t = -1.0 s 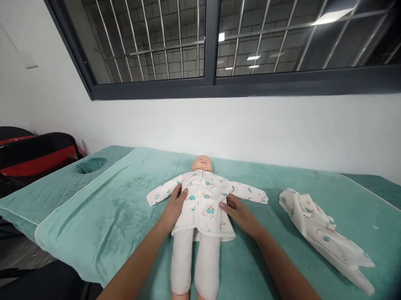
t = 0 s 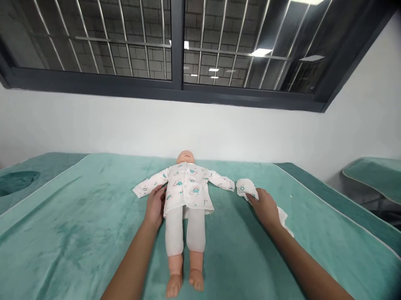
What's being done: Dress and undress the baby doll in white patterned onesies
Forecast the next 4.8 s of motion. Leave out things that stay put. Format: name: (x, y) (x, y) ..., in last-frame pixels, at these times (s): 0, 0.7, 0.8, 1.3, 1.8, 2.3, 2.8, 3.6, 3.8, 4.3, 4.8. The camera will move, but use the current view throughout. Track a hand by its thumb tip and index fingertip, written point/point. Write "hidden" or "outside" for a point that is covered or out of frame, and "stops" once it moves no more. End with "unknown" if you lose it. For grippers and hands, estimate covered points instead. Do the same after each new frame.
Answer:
white patterned baby pants: (254, 197) (207, 202) (218, 209) (227, 274) outside outside outside hidden hidden outside outside
left hand: (168, 187)/(167, 183) (178, 200)/(174, 183) (171, 198)/(170, 184) (190, 204)/(182, 193) (191, 200)/(187, 183) (192, 201)/(195, 191) (172, 211)/(171, 197) (235, 273)/(220, 240) (205, 219)/(206, 207) (205, 272)/(207, 221) (185, 275)/(181, 291)
right hand: (249, 193)/(252, 193) (223, 184)/(214, 186) (232, 189)/(221, 191) (221, 225)/(215, 216) (211, 203)/(210, 205) (192, 238)/(192, 223) (221, 198)/(221, 196) (242, 209)/(224, 207) (227, 205)/(206, 201) (225, 195)/(205, 197) outside/(176, 289)

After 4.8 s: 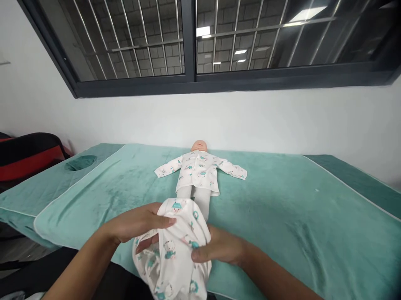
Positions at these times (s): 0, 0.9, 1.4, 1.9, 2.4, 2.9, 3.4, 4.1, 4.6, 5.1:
white patterned baby pants: (175, 248) (192, 243) (204, 234) (203, 239) (199, 235) (206, 244) (198, 229) (203, 212) (198, 206) (195, 202)
left hand: (178, 220)/(176, 231) (195, 213)/(196, 207) (204, 196)/(205, 199) (208, 238)/(207, 209) (198, 213)/(203, 201) (208, 246)/(212, 215) (200, 199)/(203, 190) (197, 180)/(198, 179) (184, 171)/(183, 168) (188, 166)/(187, 164)
right hand: (192, 257)/(173, 231) (211, 220)/(204, 214) (219, 199)/(209, 194) (219, 203)/(210, 202) (219, 202)/(209, 200) (219, 203)/(212, 206) (217, 195)/(211, 194) (218, 174)/(216, 176) (218, 179)/(215, 175) (191, 170)/(190, 171)

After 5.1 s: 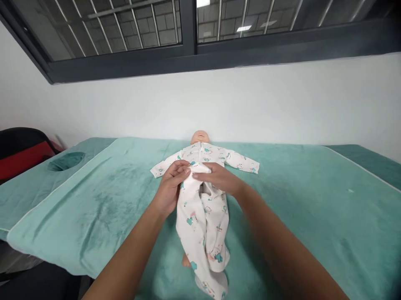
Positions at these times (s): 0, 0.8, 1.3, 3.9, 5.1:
white patterned baby pants: (202, 221) (204, 221) (203, 216) (184, 229) (191, 237)
white patterned baby shirt: (202, 154) (202, 154) (202, 154) (202, 154) (199, 173)
baby doll: (201, 158) (201, 158) (201, 158) (200, 182) (202, 173)
left hand: (191, 170)/(189, 166) (200, 188)/(204, 191) (198, 193)/(201, 192) (171, 201)/(170, 195) (147, 181)/(146, 177)
right hand: (195, 175)/(193, 175) (200, 176)/(191, 176) (200, 179)/(193, 175) (188, 224)/(177, 210) (266, 189)/(271, 188)

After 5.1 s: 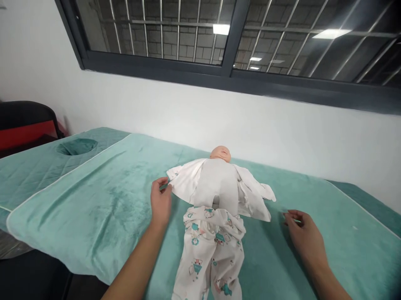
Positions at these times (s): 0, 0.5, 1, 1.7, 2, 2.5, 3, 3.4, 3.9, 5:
white patterned baby pants: (211, 250) (210, 256) (211, 246) (215, 227) (215, 224) (215, 221) (218, 225) (217, 226) (216, 220) (216, 221)
white patterned baby shirt: (218, 185) (220, 169) stops
left hand: (169, 184)/(167, 179) (197, 221)/(199, 215) (203, 191)/(202, 193) (205, 176)/(204, 177) (203, 178)/(204, 180) (201, 191)/(197, 187) (202, 183)/(199, 179) (204, 177)/(202, 177) (201, 163)/(197, 167) (198, 167)/(201, 163)
right hand: (283, 212)/(285, 212) (229, 230)/(236, 231) (233, 214)/(231, 215) (235, 176)/(238, 181) (239, 187)/(241, 196) (238, 191)/(242, 192) (236, 187)/(241, 186) (239, 181)/(237, 182) (234, 168)/(233, 173) (232, 168)/(230, 167)

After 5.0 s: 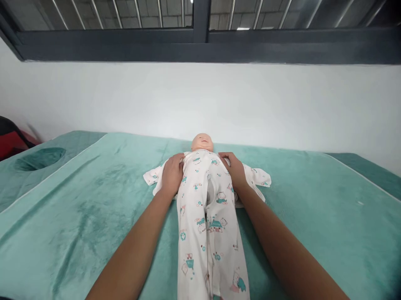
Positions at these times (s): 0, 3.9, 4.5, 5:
white patterned baby pants: (209, 221) (208, 239) (216, 233) (216, 228)
baby doll: (204, 179) (204, 179) (209, 184) (208, 186)
left hand: (182, 163)/(185, 157) outside (188, 198)/(192, 197) (189, 202)/(191, 202)
right hand: (221, 158)/(220, 157) (258, 285)/(248, 279) (220, 205)/(215, 191) (219, 203)/(210, 189)

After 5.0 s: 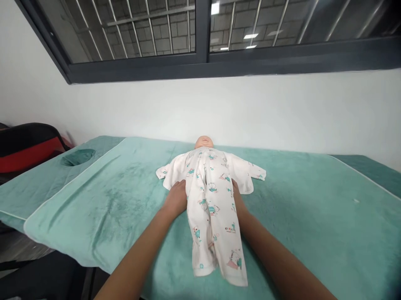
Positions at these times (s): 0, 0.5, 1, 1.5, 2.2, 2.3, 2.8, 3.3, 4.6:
white patterned baby shirt: (238, 171) (238, 171) (238, 171) (235, 166) (205, 180) stops
left hand: (192, 192)/(193, 193) (185, 205)/(187, 209) (169, 184)/(168, 182) (178, 164)/(175, 171) (200, 150)/(200, 153) (200, 147)/(200, 151) (205, 147)/(207, 148) (203, 147)/(204, 146) (205, 150)/(204, 145)
right hand: (216, 193)/(209, 182) (223, 198)/(215, 194) (261, 195)/(256, 190) (245, 160)/(247, 167) (205, 153)/(210, 156) (209, 150)/(212, 155) (208, 148)/(207, 149) stops

